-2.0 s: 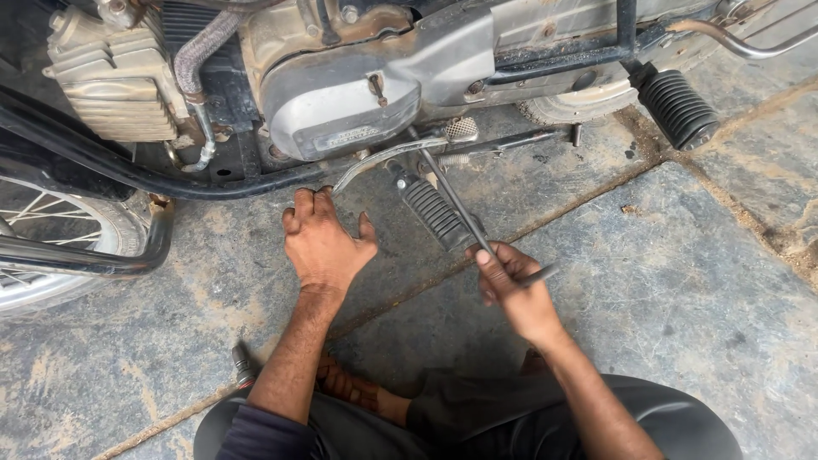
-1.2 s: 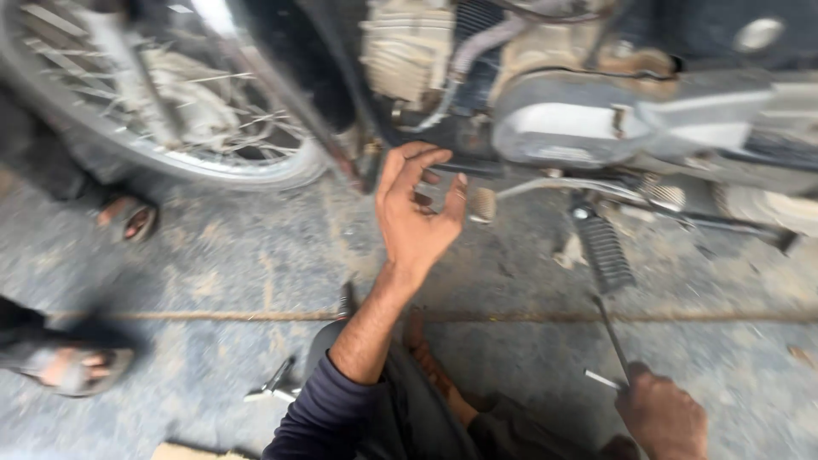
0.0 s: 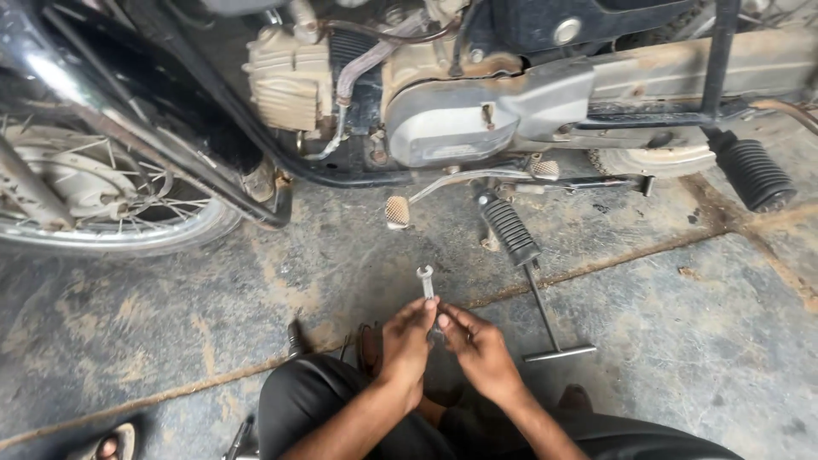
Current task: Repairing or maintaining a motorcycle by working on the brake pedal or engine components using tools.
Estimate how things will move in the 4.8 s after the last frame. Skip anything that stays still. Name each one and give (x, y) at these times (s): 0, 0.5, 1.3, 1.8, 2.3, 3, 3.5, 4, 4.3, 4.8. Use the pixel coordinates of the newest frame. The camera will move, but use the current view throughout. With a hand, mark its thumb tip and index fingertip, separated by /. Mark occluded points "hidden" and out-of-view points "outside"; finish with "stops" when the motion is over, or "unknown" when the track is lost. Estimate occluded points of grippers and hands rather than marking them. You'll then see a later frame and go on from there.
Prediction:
small open-end spanner: (429, 294) (462, 216) (455, 193) hidden hidden (461, 199) stops
left hand: (429, 306)/(437, 302) (414, 243)/(408, 235) (390, 225)/(403, 222) (387, 220)/(407, 231) (386, 219)/(407, 229) (384, 224)/(401, 234) (384, 223)/(401, 233) (383, 223)/(400, 233) (386, 222)/(405, 236) (386, 219)/(405, 229)
right hand: (443, 323)/(440, 306) (464, 232)/(463, 236) (449, 200)/(455, 191) (461, 191)/(448, 198) (457, 194)/(443, 202) (464, 205)/(452, 205) (452, 211)/(458, 204) (458, 202)/(464, 192) (470, 195)/(445, 203) (457, 195)/(456, 200)

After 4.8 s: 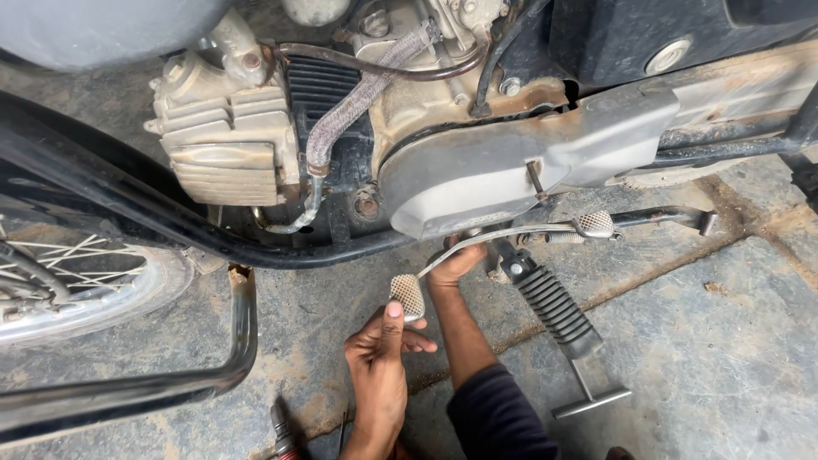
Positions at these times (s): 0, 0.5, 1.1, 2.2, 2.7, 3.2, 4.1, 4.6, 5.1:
right hand: (462, 232)/(460, 236) (482, 276)/(476, 264) (474, 252)/(464, 255) (471, 254)/(470, 250) (471, 259)/(466, 254) (479, 277)/(485, 262) (452, 257)/(456, 243) (478, 287)/(482, 266) (435, 245)/(437, 248)

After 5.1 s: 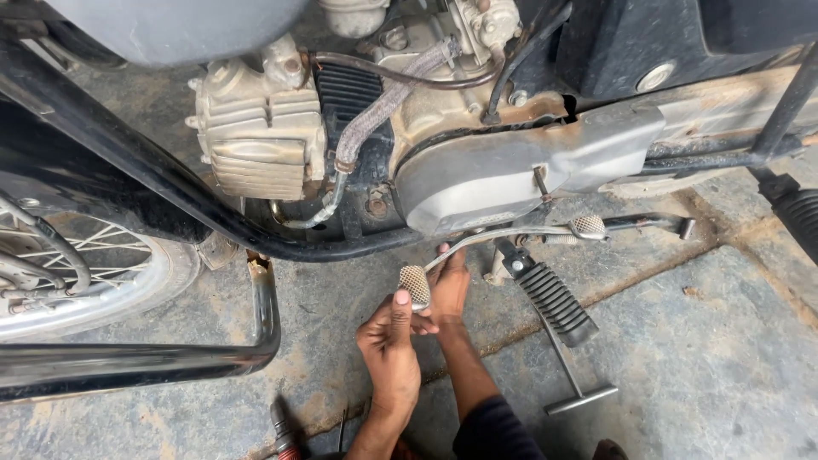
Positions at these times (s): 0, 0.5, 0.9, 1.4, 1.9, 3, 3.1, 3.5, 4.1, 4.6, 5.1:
small open-end spanner: (491, 265) (491, 267) (493, 267) (452, 246) (492, 265) hidden hidden (487, 257) stops
right hand: (441, 245)/(442, 248) (483, 292)/(487, 269) (488, 294)/(493, 275) (453, 252)/(445, 255) (488, 282)/(491, 265) (461, 248)/(456, 247) (461, 256)/(455, 254) (482, 272)/(489, 260) (482, 273)/(488, 261) (464, 247)/(459, 255) (481, 266)/(486, 258)

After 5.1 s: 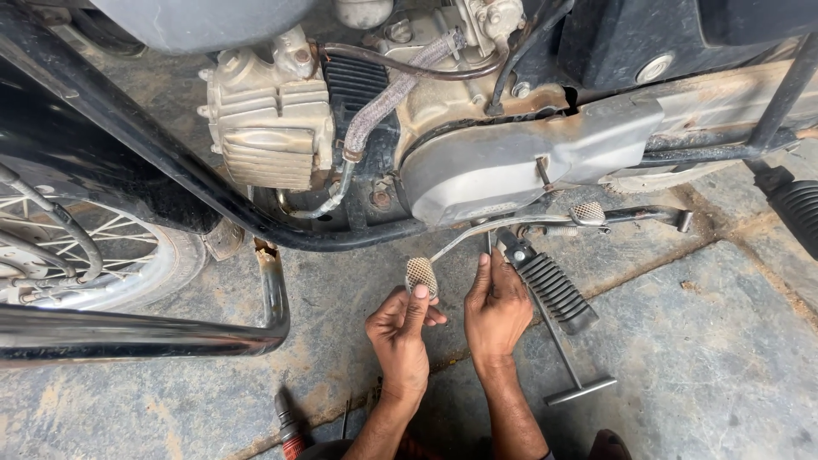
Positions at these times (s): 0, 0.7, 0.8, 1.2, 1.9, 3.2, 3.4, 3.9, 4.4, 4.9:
right hand: (484, 258)/(489, 250) (483, 262)/(489, 250) (471, 249)/(474, 241) (481, 263)/(485, 255) (485, 263)/(489, 253) (464, 247)/(459, 246) (482, 263)/(486, 256) (472, 251)/(479, 241) (481, 263)/(489, 251) (484, 261)/(496, 244)

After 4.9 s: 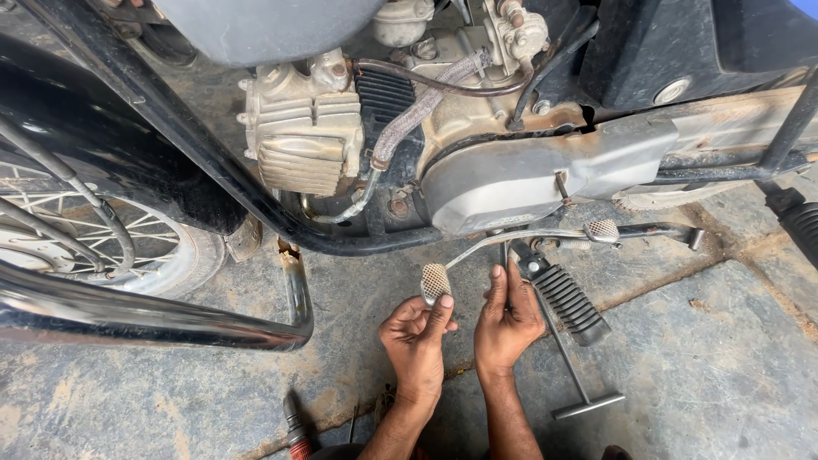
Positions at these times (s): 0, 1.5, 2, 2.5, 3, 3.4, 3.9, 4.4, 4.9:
left hand: (446, 299)/(446, 300) (445, 298)/(447, 304) (467, 293)/(457, 285) (485, 256)/(470, 245) (487, 253)/(496, 254) (487, 255)/(499, 259) (484, 255)/(492, 257) (486, 256)/(496, 262) (484, 251)/(496, 254)
right hand: (496, 272)/(509, 256) (486, 258)/(490, 248) (493, 272)/(502, 266) (499, 272)/(505, 259) (497, 280)/(511, 263) (496, 275)/(511, 259) (481, 268)/(480, 262) (491, 275)/(501, 259) (489, 281)/(499, 266)

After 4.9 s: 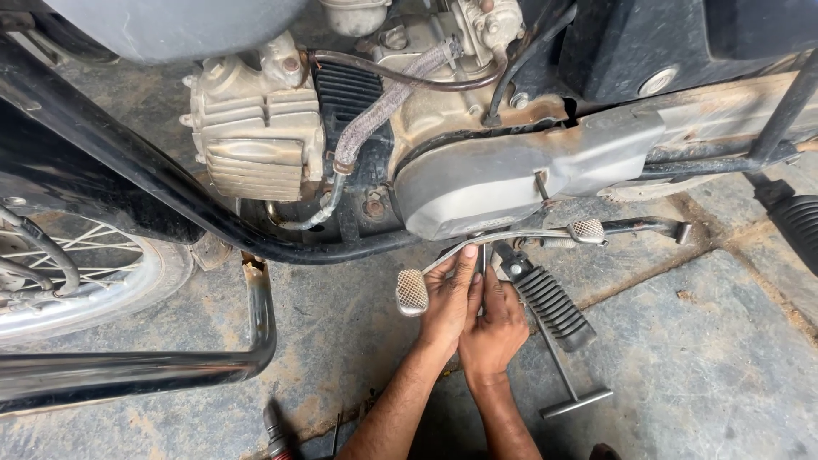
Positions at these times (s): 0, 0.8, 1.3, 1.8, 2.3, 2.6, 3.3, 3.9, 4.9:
right hand: (476, 283)/(487, 267) (483, 286)/(493, 267) (469, 285)/(475, 272) (485, 284)/(496, 269) (467, 283)/(471, 272) (483, 284)/(491, 266) (465, 273)/(469, 262) (465, 264)/(464, 259) (463, 263)/(463, 262)

